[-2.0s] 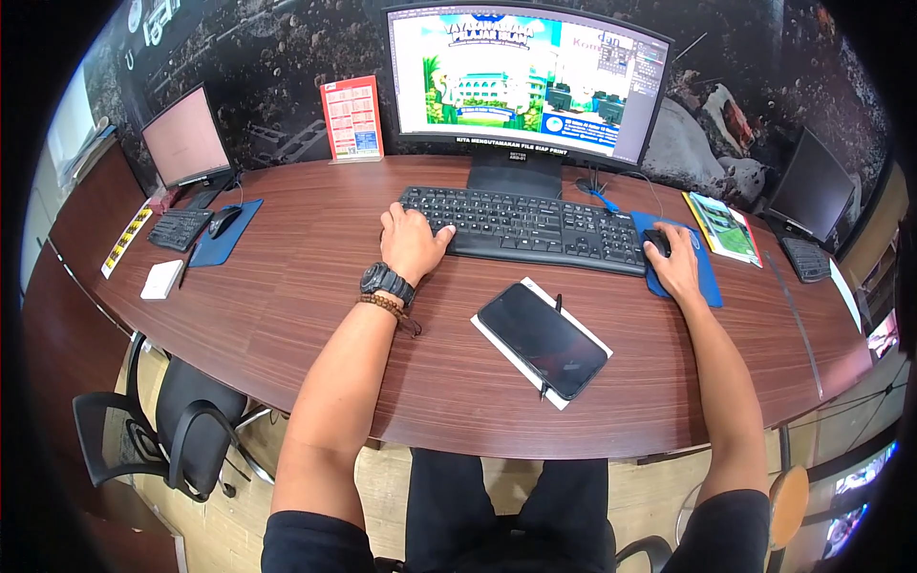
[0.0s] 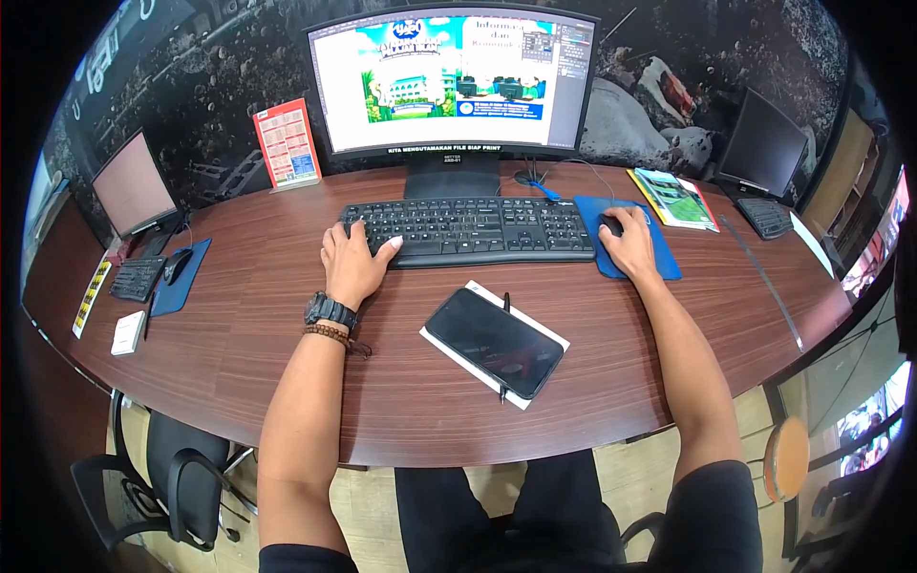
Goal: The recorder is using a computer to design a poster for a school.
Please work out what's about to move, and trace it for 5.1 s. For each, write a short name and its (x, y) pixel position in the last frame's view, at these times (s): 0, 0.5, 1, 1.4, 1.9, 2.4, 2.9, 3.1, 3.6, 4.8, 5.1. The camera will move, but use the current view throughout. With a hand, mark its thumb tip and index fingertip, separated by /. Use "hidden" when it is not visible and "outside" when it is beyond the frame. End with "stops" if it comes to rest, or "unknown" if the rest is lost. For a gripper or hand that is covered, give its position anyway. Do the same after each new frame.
left hand: (395, 243)/(357, 223) (398, 242)/(360, 225) (393, 241)/(363, 226) (390, 242)/(364, 226) outside/(804, 542) (543, 321)/(565, 288) (392, 235)/(353, 219) (395, 239)/(357, 223) stops

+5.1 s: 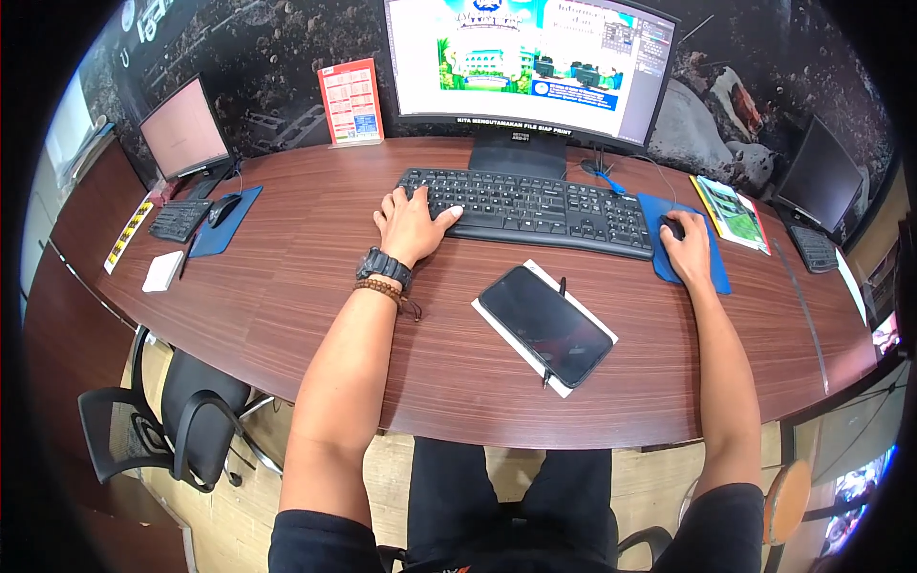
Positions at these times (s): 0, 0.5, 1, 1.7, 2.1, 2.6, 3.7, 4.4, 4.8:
left hand: (457, 211)/(419, 189) (455, 210)/(419, 190) (449, 212)/(422, 200) (450, 214)/(413, 208) (452, 210)/(432, 200) (463, 209)/(439, 195) (464, 207)/(432, 189) stops

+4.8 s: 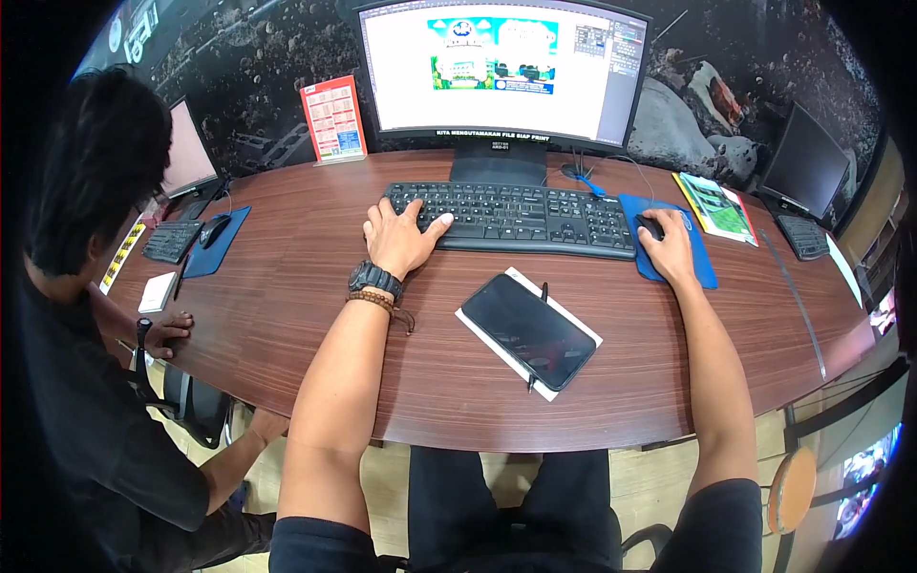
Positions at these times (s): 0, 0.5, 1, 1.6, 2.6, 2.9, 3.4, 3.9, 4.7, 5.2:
left hand: (448, 220)/(415, 203) (448, 219)/(417, 202) (444, 221)/(412, 203) (440, 226)/(421, 201) (431, 226)/(422, 193) (430, 226)/(416, 196) (430, 226)/(412, 198) (430, 226)/(409, 201) (432, 226)/(404, 206) (434, 227)/(399, 225)

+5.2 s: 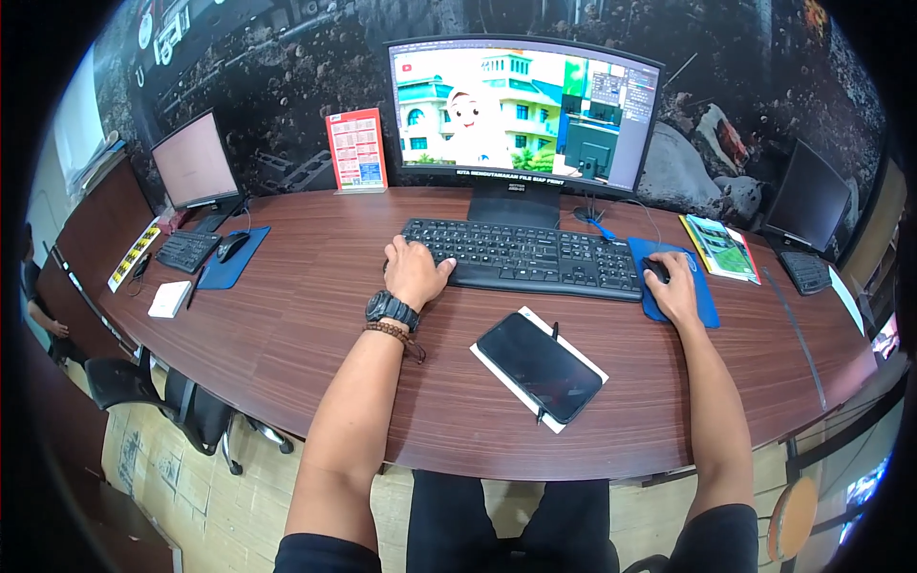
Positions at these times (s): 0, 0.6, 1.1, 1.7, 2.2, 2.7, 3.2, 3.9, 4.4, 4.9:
black computer mouse: (658, 269) (659, 271) (661, 270) (661, 270) (661, 269) (658, 270) (676, 273) (662, 270) stops

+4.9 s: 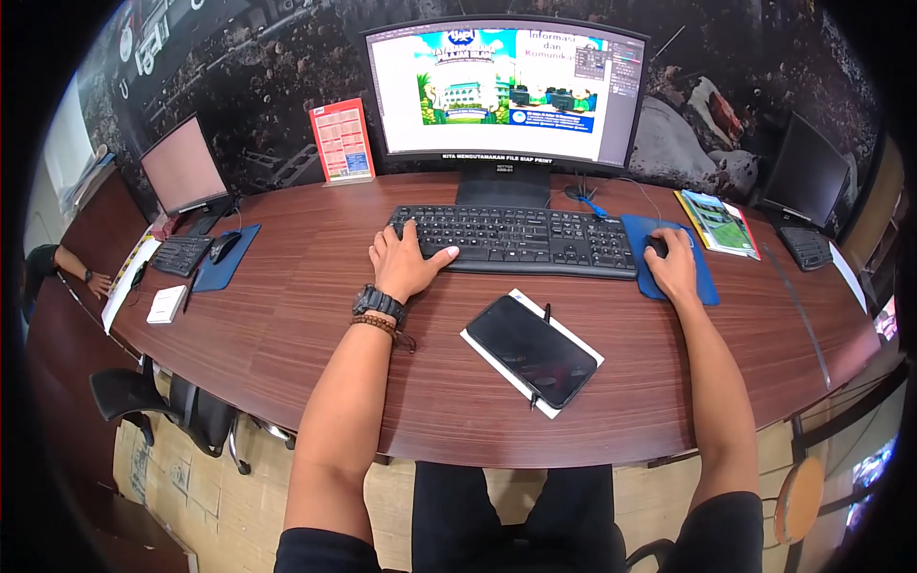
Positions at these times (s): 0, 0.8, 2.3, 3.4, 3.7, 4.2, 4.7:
left hand: (455, 252)/(409, 222) (457, 251)/(411, 223) (458, 237)/(422, 223) (438, 245)/(403, 245) (435, 246)/(401, 232) stops

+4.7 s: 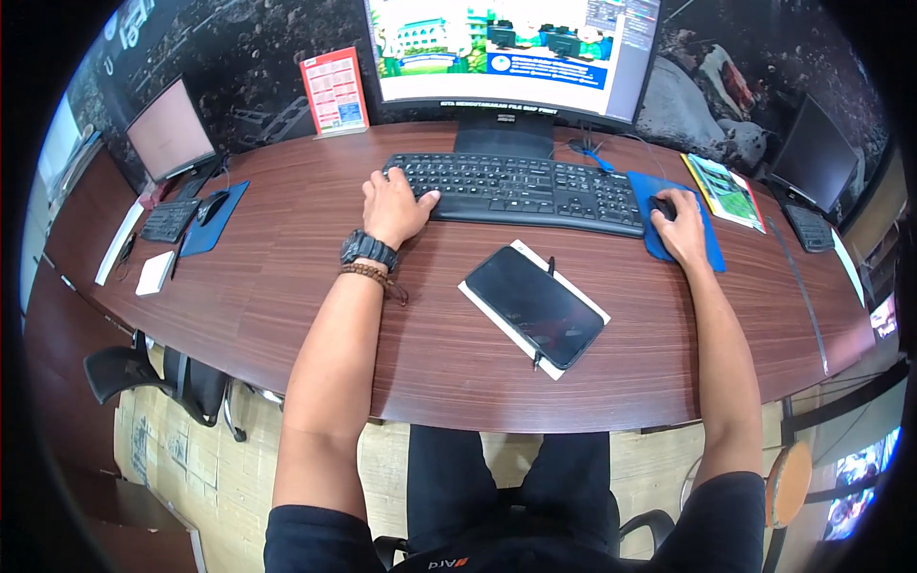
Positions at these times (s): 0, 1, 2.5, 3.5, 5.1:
left hand: (433, 195)/(399, 182) (436, 197)/(419, 168) (452, 204)/(411, 175) (451, 206)/(414, 175) (410, 200)/(436, 188)

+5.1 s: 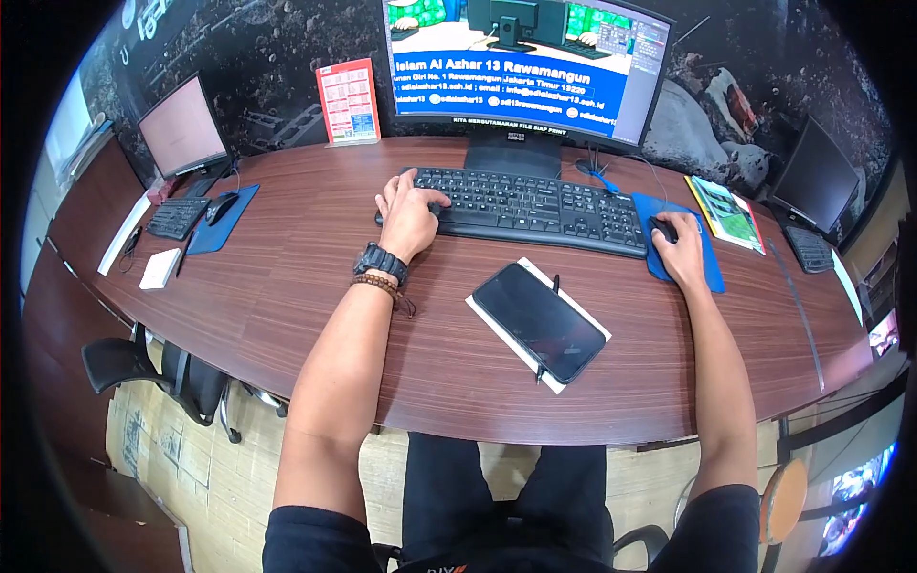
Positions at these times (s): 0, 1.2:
left hand: (419, 213)/(444, 202) (450, 225)/(400, 205)

